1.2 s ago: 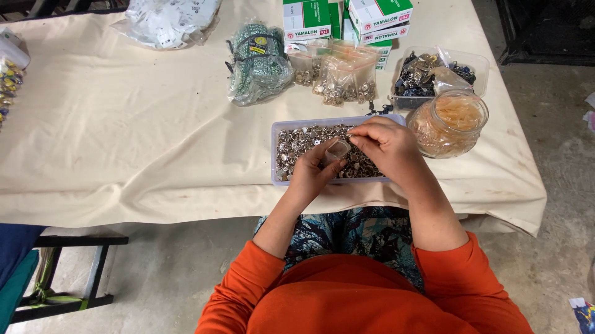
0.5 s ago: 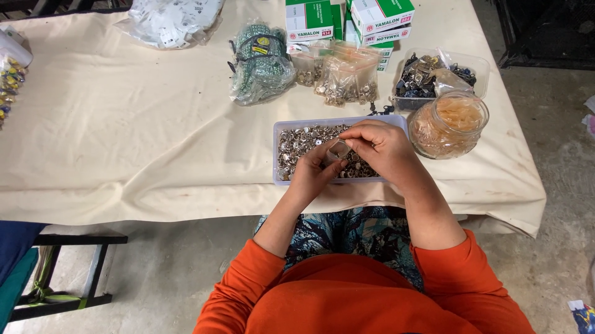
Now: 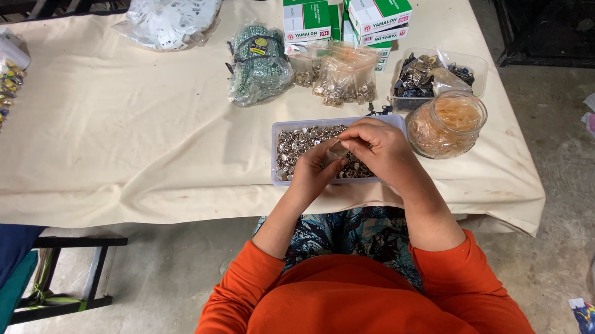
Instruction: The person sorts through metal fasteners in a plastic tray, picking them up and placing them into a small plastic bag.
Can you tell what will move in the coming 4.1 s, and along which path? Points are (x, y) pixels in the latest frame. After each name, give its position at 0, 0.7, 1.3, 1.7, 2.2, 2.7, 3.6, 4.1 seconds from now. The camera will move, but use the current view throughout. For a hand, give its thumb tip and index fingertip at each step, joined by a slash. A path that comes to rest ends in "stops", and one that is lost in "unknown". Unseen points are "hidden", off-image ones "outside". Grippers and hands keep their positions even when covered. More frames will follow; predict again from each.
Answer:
small clear plastic bag: (335, 153) (336, 149) (344, 152) (342, 150) (344, 151) stops
left hand: (349, 163)/(343, 141) (348, 161)/(342, 137) (361, 165)/(352, 140) (354, 163)/(346, 138) (357, 165)/(350, 138) stops
right hand: (346, 139)/(340, 137) (356, 148)/(354, 144) (353, 140)/(348, 134) (365, 154)/(359, 140) (366, 143)/(361, 138) (361, 137)/(356, 133) (356, 163)/(357, 156) (366, 140)/(362, 136)

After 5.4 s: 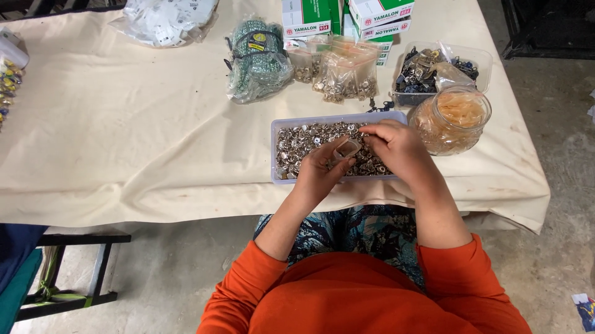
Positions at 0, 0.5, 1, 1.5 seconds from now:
small metal fastener: (362, 135) (356, 141) (350, 143) hidden
right hand: (368, 137)/(362, 130) (358, 139)/(357, 141) (354, 142)/(350, 139) (363, 154)/(353, 145)

